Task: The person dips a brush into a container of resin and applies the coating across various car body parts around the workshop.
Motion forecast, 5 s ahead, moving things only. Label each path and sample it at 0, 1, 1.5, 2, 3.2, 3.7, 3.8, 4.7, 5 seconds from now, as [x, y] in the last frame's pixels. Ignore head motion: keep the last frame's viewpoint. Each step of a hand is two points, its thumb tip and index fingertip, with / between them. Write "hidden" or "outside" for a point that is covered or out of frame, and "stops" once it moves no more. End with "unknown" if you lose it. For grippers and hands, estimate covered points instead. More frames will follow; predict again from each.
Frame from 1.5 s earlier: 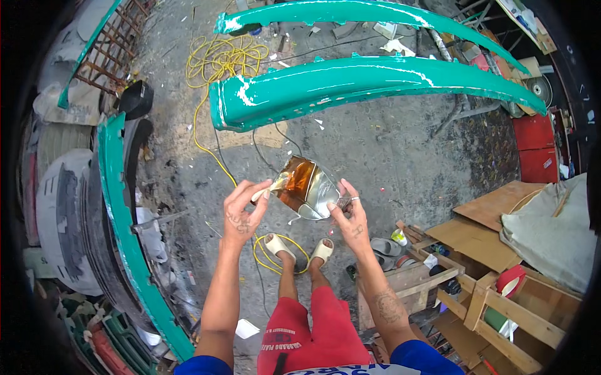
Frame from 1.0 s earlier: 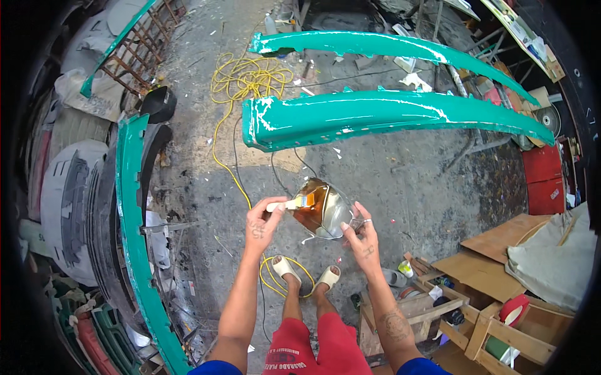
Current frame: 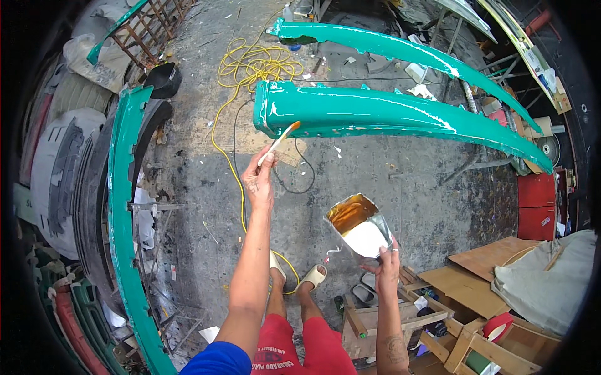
small paintbrush with pale handle: [279, 142] [271, 142] [269, 155] [268, 137] [281, 138] [214, 205] [204, 225] [107, 196] [109, 142]
cut-open metal can of resin: [359, 226] [353, 241] [353, 246] [355, 248] [355, 250] [330, 255] [323, 255] [179, 183] [182, 125]
left hand: [270, 156]/[268, 146] [266, 148]/[262, 143] [265, 160]/[262, 154] [263, 145]/[259, 138] [266, 140]/[267, 141] [194, 211]/[201, 211] [185, 230]/[191, 230] [95, 204]/[102, 201] [96, 151]/[102, 150]
right hand: [382, 249]/[389, 233] [376, 262]/[381, 246] [376, 267]/[380, 251] [378, 268]/[384, 252] [378, 269]/[382, 253] [354, 272]/[362, 250] [346, 271]/[354, 250] [194, 192]/[218, 169] [195, 124]/[217, 113]

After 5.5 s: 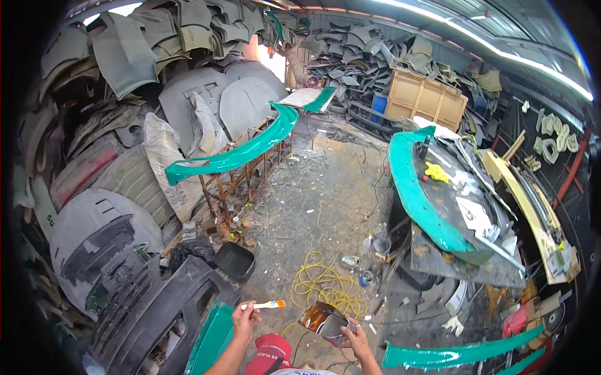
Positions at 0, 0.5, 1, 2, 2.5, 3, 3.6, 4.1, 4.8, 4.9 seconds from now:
small paintbrush with pale handle: [265, 305] [260, 212] [247, 165] [239, 149] [272, 124] [300, 112] [295, 112] [287, 116] [283, 126] [284, 127]
cut-open metal can of resin: [326, 322] [327, 236] [305, 182] [285, 140] [290, 127] [306, 118] [303, 111] [297, 106] [302, 98] [302, 98]
left hand: [250, 303]/[254, 303] [250, 212]/[254, 213] [242, 167]/[242, 167] [235, 149]/[235, 152] [269, 123]/[268, 125] [301, 112]/[300, 113] [292, 111]/[292, 112] [287, 115]/[286, 117] [286, 126]/[284, 129] [287, 126]/[285, 129]
right hand: [342, 329]/[348, 319] [341, 241]/[346, 236] [318, 182]/[321, 180] [295, 135]/[296, 136] [298, 124]/[298, 127] [312, 117]/[311, 118] [309, 108]/[308, 110] [303, 104]/[300, 105] [308, 92]/[306, 95] [309, 92]/[306, 95]

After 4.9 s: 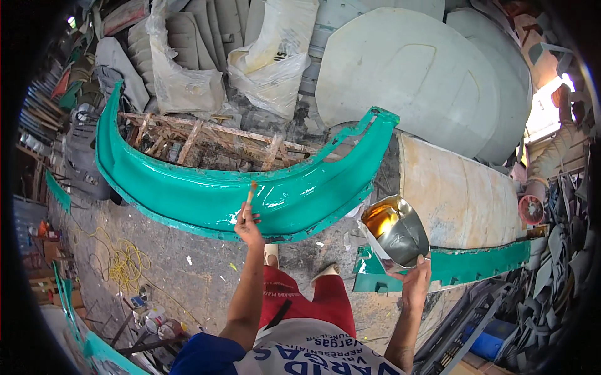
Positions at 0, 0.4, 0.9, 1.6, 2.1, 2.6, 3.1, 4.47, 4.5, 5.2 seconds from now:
small paintbrush with pale handle: [250, 199] [277, 192] [291, 185] [305, 184] [331, 191] [319, 180] [287, 190] [257, 195] [257, 196] [317, 171]
cut-open metal can of resin: [395, 232] [411, 229] [405, 225] [398, 200] [364, 187] [357, 179] [381, 182] [421, 214] [421, 214] [430, 222]
left hand: [248, 207]/[246, 202] [282, 199]/[277, 195] [290, 196]/[287, 191] [310, 190]/[305, 186] [325, 200]/[323, 193] [312, 188]/[312, 181] [286, 200]/[282, 194] [259, 202]/[256, 196] [257, 203]/[254, 197] [334, 174]/[327, 165]
right hand: [420, 259]/[422, 243] [443, 250]/[438, 239] [435, 242]/[433, 230] [425, 209]/[424, 197] [386, 193]/[388, 179] [374, 185]/[379, 173] [406, 190]/[406, 178] [452, 229]/[447, 218] [451, 230]/[447, 218] [459, 240]/[455, 227]

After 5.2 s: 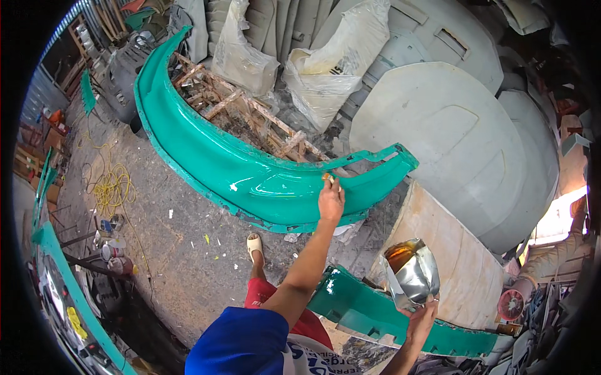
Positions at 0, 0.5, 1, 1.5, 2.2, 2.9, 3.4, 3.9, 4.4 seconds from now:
small paintbrush with pale handle: [328, 180] [288, 178] [292, 187] [259, 175] [261, 173] [358, 170] [399, 161] [344, 188] [288, 185]
cut-open metal can of resin: [412, 272] [413, 263] [405, 253] [406, 260] [408, 269] [403, 308] [397, 304] [393, 295] [367, 290]
left hand: [342, 190]/[338, 179] [283, 181]/[285, 178] [296, 198]/[299, 189] [263, 180]/[262, 170] [261, 180]/[261, 173] [360, 170]/[358, 165] [397, 164]/[403, 162] [336, 189]/[343, 189] [283, 189]/[286, 179]
right hand: [434, 299]/[434, 287] [436, 292]/[437, 281] [433, 282]/[433, 269] [432, 286]/[431, 274] [426, 296]/[430, 282] [406, 335]/[415, 324] [399, 332]/[405, 326] [396, 324]/[405, 318] [368, 308]/[378, 295]

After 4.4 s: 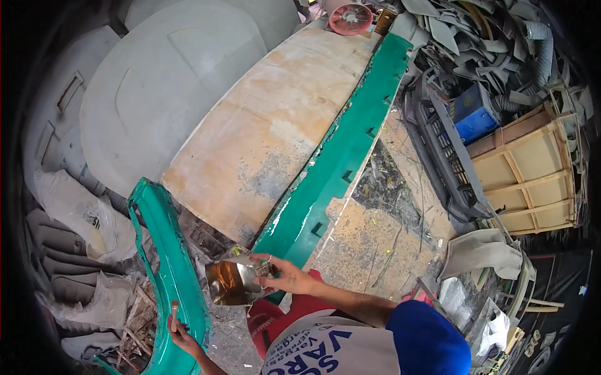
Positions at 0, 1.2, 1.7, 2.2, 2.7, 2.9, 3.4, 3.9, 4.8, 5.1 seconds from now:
small paintbrush with pale handle: [175, 316] [215, 369] [247, 325] [354, 250] [325, 212] [309, 204] [297, 205] [283, 234] [314, 192] [298, 216]
cut-open metal can of resin: [238, 281] [302, 347] [350, 294] [360, 237] [345, 213] [346, 198] [353, 186] [400, 207] [422, 245] [424, 241]
left hand: [177, 322]/[171, 316] [218, 368]/[212, 363] [245, 336]/[239, 328] [351, 257]/[353, 245] [324, 213]/[327, 207] [302, 208]/[304, 202] [289, 211]/[290, 205] [283, 233]/[280, 233] [314, 191]/[310, 191] [303, 209]/[295, 211]
right hand: [257, 282]/[253, 258] [320, 345]/[313, 326] [373, 296]/[368, 278] [382, 239]/[377, 219] [363, 222]/[366, 204] [361, 209]/[366, 194] [371, 198]/[375, 186] [419, 225]/[420, 213] [439, 265]/[439, 256] [440, 262]/[440, 253]

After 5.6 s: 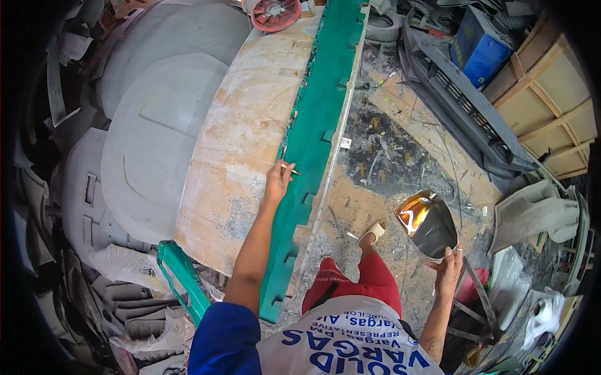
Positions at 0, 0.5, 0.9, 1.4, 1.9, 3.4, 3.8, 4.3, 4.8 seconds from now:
small paintbrush with pale handle: [291, 170] [280, 207] [299, 139] [291, 189] [314, 109] [313, 121] [297, 162] [312, 119] [321, 79]
cut-open metal can of resin: [427, 225] [443, 176] [442, 152] [404, 123] [381, 120] [402, 118] [402, 109] [414, 99] [419, 76]
left hand: [293, 165]/[289, 169] [284, 198]/[278, 202] [301, 136]/[298, 140] [294, 181]/[287, 185] [318, 96]/[311, 100] [312, 114]/[311, 115] [292, 164]/[293, 163] [314, 111]/[312, 112] [321, 77]/[321, 79]
right hand: [450, 248]/[455, 231] [471, 193]/[471, 179] [469, 165]/[469, 153] [433, 131]/[435, 121] [405, 126]/[407, 112] [429, 119]/[429, 112] [429, 113]/[430, 104] [439, 106]/[440, 98] [443, 77]/[443, 75]

